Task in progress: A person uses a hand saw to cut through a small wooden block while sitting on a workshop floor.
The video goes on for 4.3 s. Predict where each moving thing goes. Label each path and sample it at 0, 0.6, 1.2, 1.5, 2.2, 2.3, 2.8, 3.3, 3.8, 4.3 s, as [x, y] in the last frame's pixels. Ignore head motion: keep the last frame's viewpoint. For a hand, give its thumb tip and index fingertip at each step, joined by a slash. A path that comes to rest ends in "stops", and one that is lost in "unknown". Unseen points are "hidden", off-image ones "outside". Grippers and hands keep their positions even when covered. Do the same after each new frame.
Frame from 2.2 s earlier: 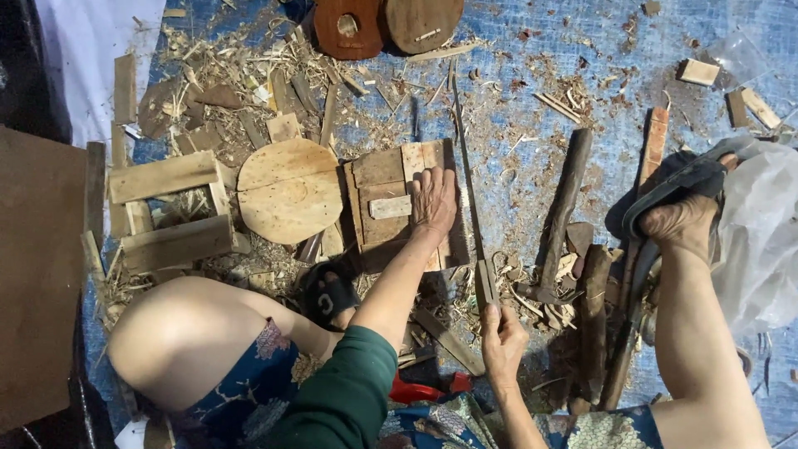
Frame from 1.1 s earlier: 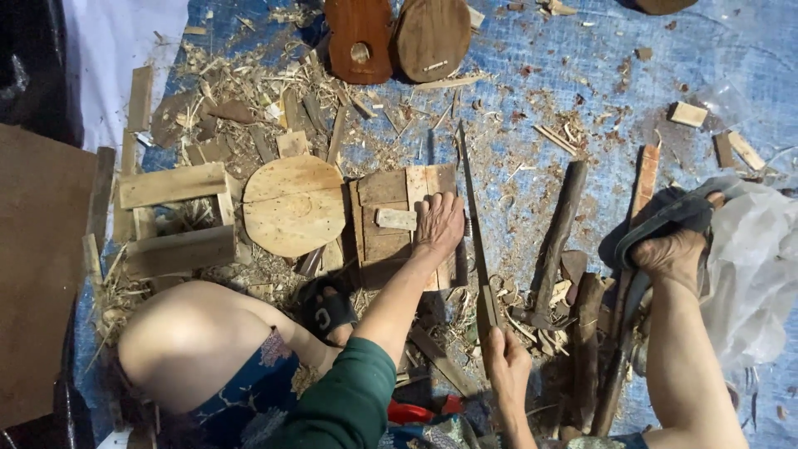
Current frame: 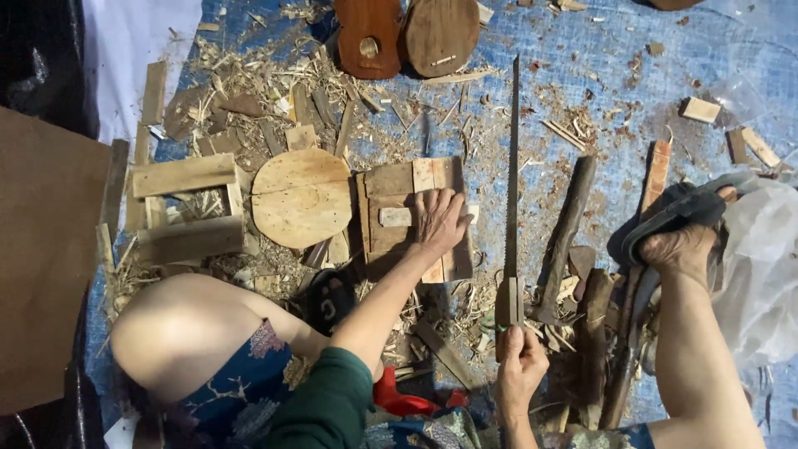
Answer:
hand saw with wooden handle: [512, 222] [496, 231] [490, 243] [483, 240] [479, 228] [480, 243] [480, 247] [478, 224] [478, 225] [481, 247]
left hand: [469, 214]/[461, 199] [473, 209]/[467, 202] [463, 206]/[461, 200] stops
right hand: [514, 329]/[502, 343] [503, 334]/[493, 338] [501, 333]/[491, 334] [495, 329]/[485, 334] [493, 305]/[483, 326] [495, 320]/[480, 335] [496, 323]/[481, 339] [495, 302]/[483, 322] [494, 296]/[483, 320] [494, 319]/[482, 339]

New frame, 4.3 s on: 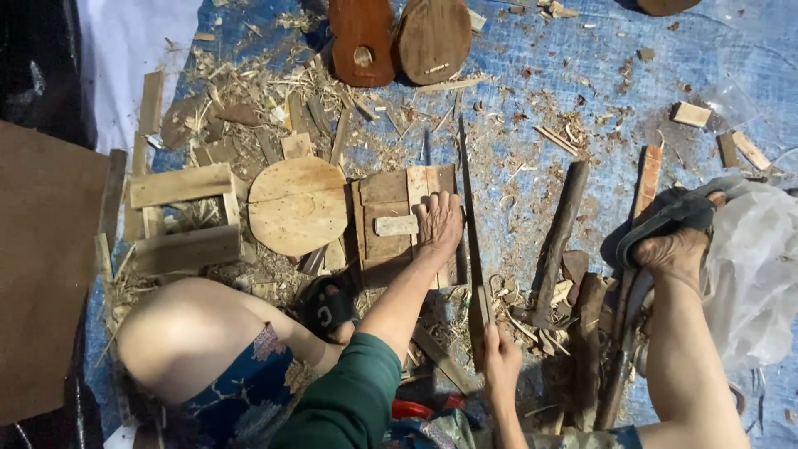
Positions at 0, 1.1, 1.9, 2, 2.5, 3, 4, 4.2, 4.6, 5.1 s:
hand saw with wooden handle: [476, 249] [475, 226] [476, 229] [476, 235] [479, 256] [479, 261] [476, 232] [476, 254] [476, 249] [479, 260]
right hand: [490, 321]/[479, 341] [494, 300]/[485, 326] [491, 301]/[479, 322] [492, 312]/[481, 331] [494, 331]/[481, 350] [496, 334]/[487, 360] [492, 304]/[480, 324] [492, 328]/[483, 352] [492, 317]/[484, 343] [499, 337]/[485, 354]

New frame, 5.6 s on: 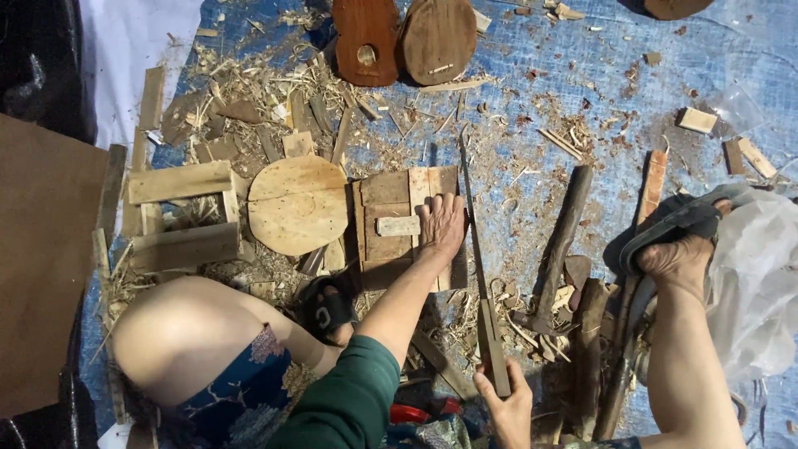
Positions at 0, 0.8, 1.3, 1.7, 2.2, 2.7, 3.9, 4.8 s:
hand saw with wooden handle: [479, 262] [476, 244] [476, 253] [476, 263] [473, 244] [472, 232] [474, 233] [474, 242]
right hand: [476, 376]/[486, 364] [480, 336]/[479, 332] [488, 333]/[473, 344] [489, 343]/[477, 365] [488, 320]/[476, 344] [488, 307]/[478, 334] [488, 308]/[480, 336] [488, 316]/[478, 343]

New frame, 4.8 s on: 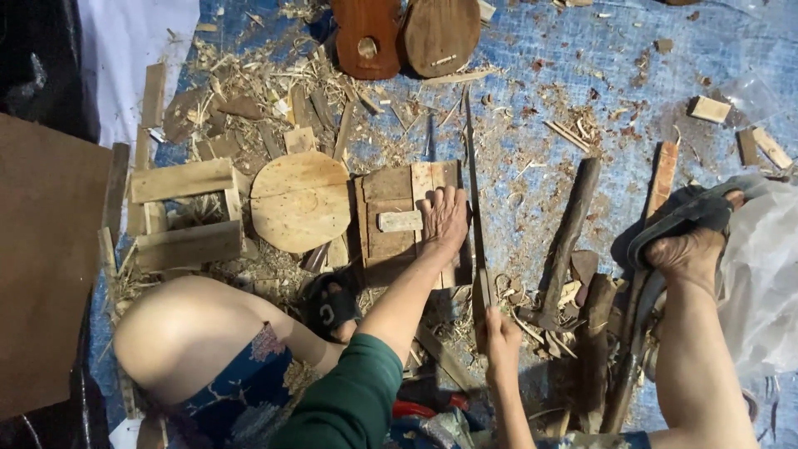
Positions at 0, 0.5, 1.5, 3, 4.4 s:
hand saw with wooden handle: [479, 233] [480, 253] [477, 225] [478, 242] [486, 255]
right hand: [493, 308]/[483, 335] [494, 325]/[484, 354] [494, 298]/[484, 324] [495, 313]/[487, 343] [502, 329]/[490, 350]

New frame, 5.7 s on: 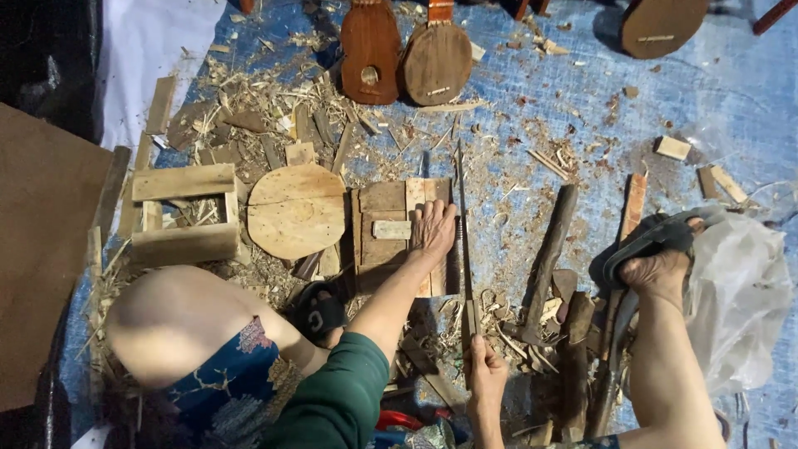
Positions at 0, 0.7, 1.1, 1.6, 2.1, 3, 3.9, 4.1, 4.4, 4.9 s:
hand saw with wooden handle: [468, 266] [467, 264] [465, 259] [464, 240] [465, 233] [466, 253] [465, 260] stops
right hand: [478, 338]/[465, 360] [482, 335]/[472, 362] [478, 330]/[467, 354] [477, 310]/[467, 336] [476, 300]/[467, 324] [478, 319]/[471, 348] [478, 336]/[476, 364] [483, 325]/[473, 346] [480, 332]/[470, 357] [479, 345]/[471, 361]

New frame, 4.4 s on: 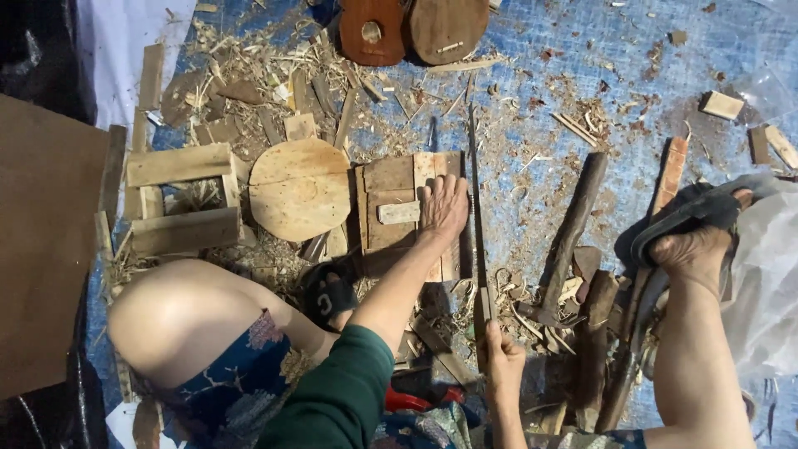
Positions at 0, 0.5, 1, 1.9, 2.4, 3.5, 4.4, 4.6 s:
hand saw with wooden handle: [480, 246] [481, 249] [479, 237] [481, 244] [482, 229] [482, 252] [482, 250] [479, 215]
right hand: [493, 324]/[482, 349] [492, 339]/[484, 354] [491, 315]/[478, 334] [493, 324]/[482, 345] [493, 304]/[481, 328] [495, 329]/[487, 357] [495, 323]/[486, 344] [492, 289]/[481, 309]

